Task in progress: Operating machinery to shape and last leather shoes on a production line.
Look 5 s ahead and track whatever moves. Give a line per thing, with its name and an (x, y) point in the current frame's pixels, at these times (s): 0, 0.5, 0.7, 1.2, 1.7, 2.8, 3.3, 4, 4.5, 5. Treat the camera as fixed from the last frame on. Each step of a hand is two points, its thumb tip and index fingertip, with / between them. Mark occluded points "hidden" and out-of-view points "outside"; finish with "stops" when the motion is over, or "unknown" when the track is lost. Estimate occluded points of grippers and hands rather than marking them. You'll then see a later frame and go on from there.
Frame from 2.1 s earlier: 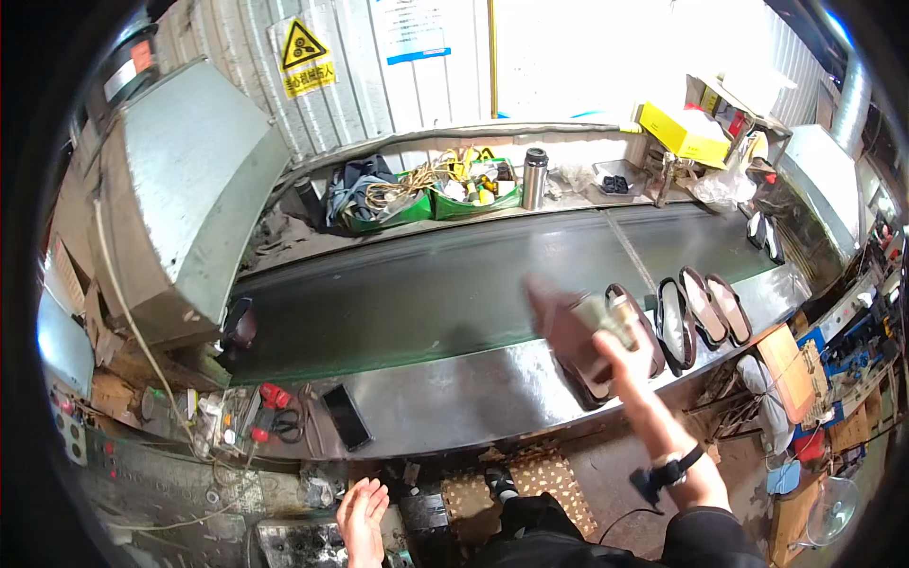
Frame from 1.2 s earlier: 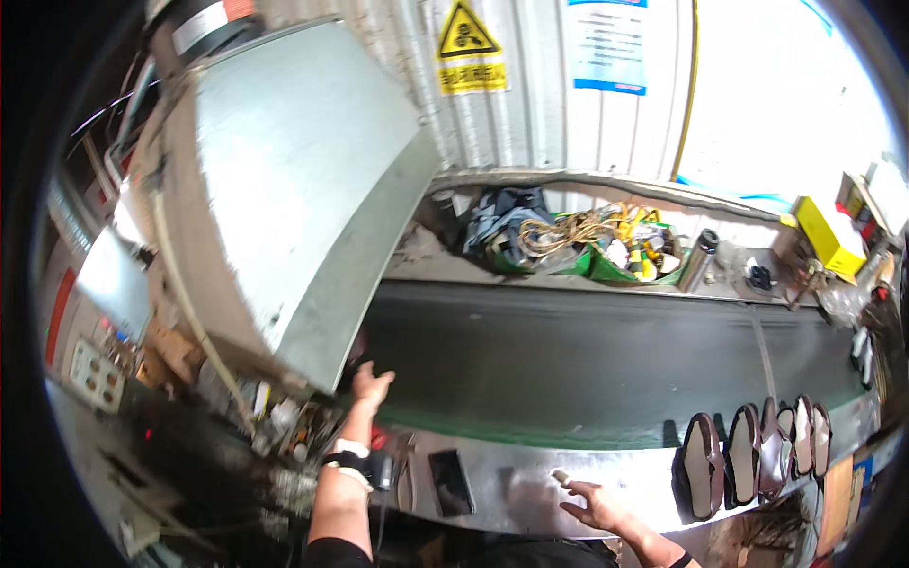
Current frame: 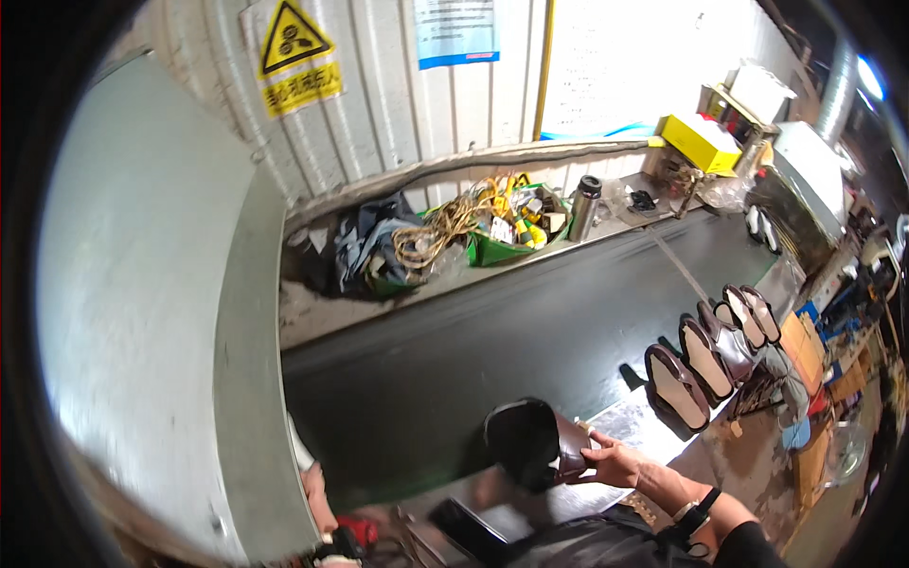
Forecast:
brown leather shoe upper: (537, 444) (613, 422) (613, 426) (558, 479) (594, 489) outside hidden outside outside outside
green shoe last: hidden (536, 478) (561, 480) (610, 501) (643, 509) hidden hidden hidden hidden hidden
left hand: (293, 475)/(264, 470) (568, 501)/(577, 490) (619, 505)/(620, 495) (508, 446)/(504, 449) (563, 456)/(531, 466) unknown
right hand: (573, 455)/(563, 432) (663, 419)/(651, 433) (670, 422)/(657, 426) (608, 516)/(609, 504) (636, 523)/(632, 486) outside unknown

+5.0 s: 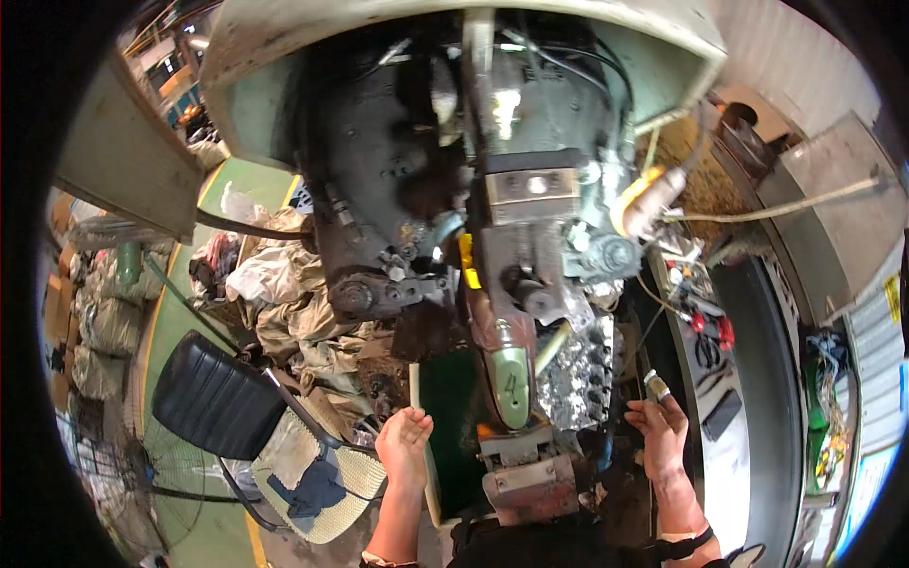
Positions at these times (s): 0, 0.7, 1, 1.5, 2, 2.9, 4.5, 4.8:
brown leather shoe upper: hidden (730, 259) (730, 259) (730, 259) (733, 318) (722, 425) (702, 515) (690, 483)
left hand: (399, 413)/(409, 412) (621, 415)/(624, 408) (687, 441)/(681, 437) (727, 446)/(723, 444) (735, 307)/(732, 291) (732, 288)/(728, 273) (752, 484)/(743, 493) (743, 454)/(736, 455)
right hand: (651, 404)/(647, 397) (703, 517)/(706, 511) outside outside (730, 523)/(741, 519) (764, 441)/(747, 443) (719, 548)/(728, 541) (688, 522)/(708, 514)

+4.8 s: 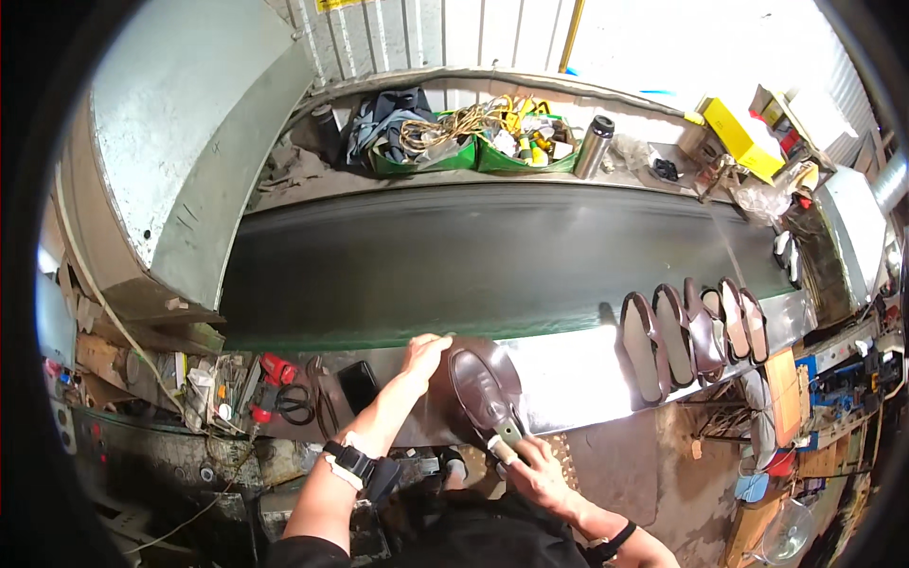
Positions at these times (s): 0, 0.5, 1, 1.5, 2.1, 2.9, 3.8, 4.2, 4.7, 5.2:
brown leather shoe upper: (480, 388) (500, 407) (489, 426) (391, 530) outside outside outside outside outside outside
green shoe last: (507, 432) (534, 445) (532, 459) outside outside outside outside outside outside outside
left hand: (450, 339)/(450, 344) (460, 361)/(449, 368) (458, 377)/(443, 381) (329, 498)/(322, 499) outside outside outside outside outside outside
right hand: (507, 468)/(504, 449) (523, 470)/(544, 424) (530, 483)/(539, 426) (413, 499)/(388, 471) outside outside outside outside outside outside

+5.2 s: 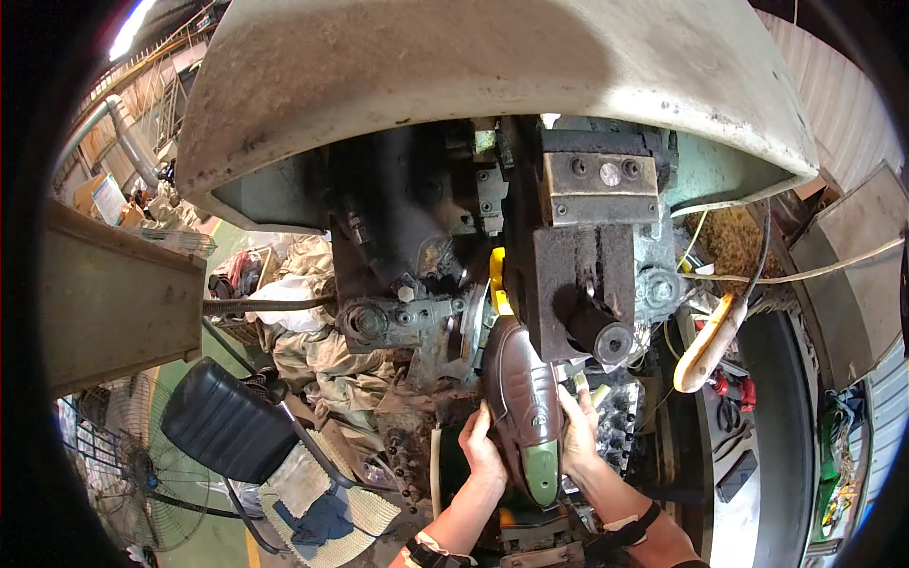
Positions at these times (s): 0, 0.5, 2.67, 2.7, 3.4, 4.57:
brown leather shoe upper: hidden hidden (476, 564) (483, 566) (688, 567) outside
left hand: (481, 404)/(494, 406) (396, 425)/(400, 421) outside/(402, 534) outside/(415, 538) (688, 530)/(693, 509) (524, 394)/(489, 349)
right hand: (560, 390)/(573, 370) (614, 406)/(621, 392) outside/(518, 543) (565, 561)/(519, 544) outside unknown

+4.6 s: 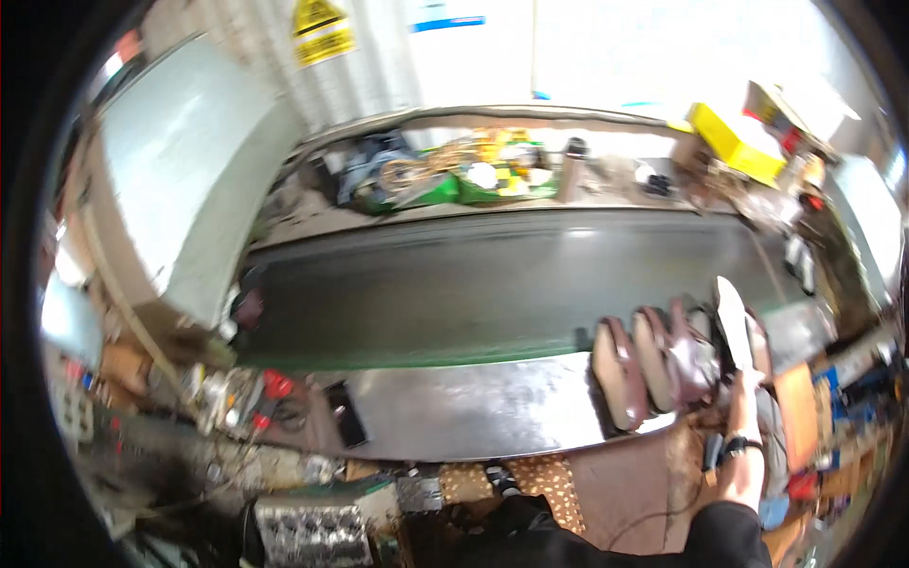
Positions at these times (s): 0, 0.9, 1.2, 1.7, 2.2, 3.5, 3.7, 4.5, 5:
brown leather shoe upper: (733, 327) (768, 324) stops
brown leather shoe upper: hidden outside (326, 553) (424, 500) (487, 481) (431, 454) (432, 455) (465, 450) (470, 453)
green shoe last: hidden outside outside (360, 552) (480, 444) hidden hidden hidden hidden
left hand: outside outside outside/(323, 562) (393, 506)/(357, 467) (495, 499)/(470, 457) (416, 394)/(438, 369) (427, 384)/(431, 349) (432, 420)/(457, 401) (451, 444)/(451, 411)
right hand: (777, 354)/(783, 351) (402, 524)/(394, 510) (376, 487)/(373, 468) (497, 509)/(504, 440) (507, 487)/(508, 443) (470, 369)/(454, 380) (472, 365)/(460, 374) (500, 359)/(480, 366) (507, 362)/(485, 372)

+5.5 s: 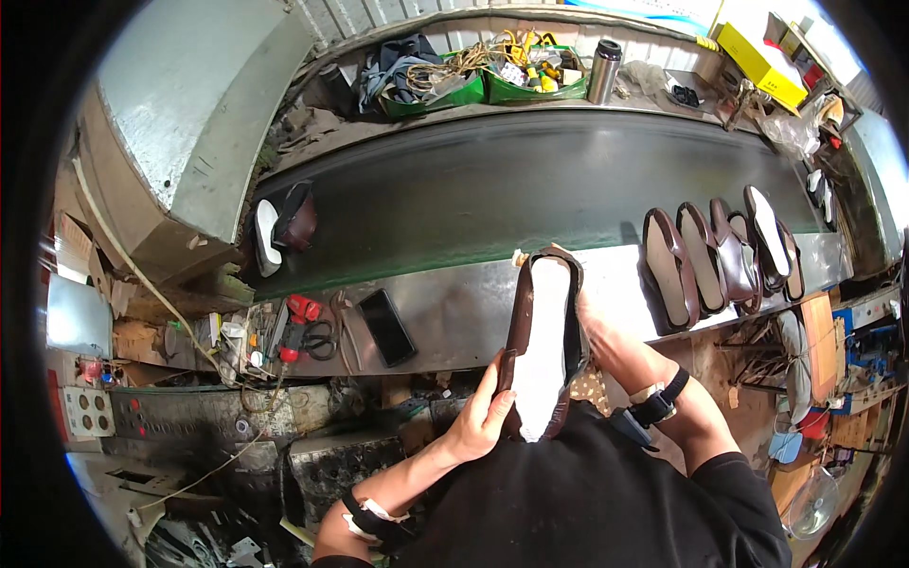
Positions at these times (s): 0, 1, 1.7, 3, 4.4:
brown leather shoe upper: (543, 344) (509, 364) (490, 354) (486, 352) (493, 369)
left hand: (510, 393)/(505, 352) (464, 282)/(486, 268) (471, 294)/(460, 271) (439, 289)/(453, 255) (449, 276)/(466, 261)
right hand: (551, 246)/(533, 258) (492, 317)/(530, 248) (511, 336)/(520, 291) (498, 408)/(520, 319) (466, 316)/(488, 247)

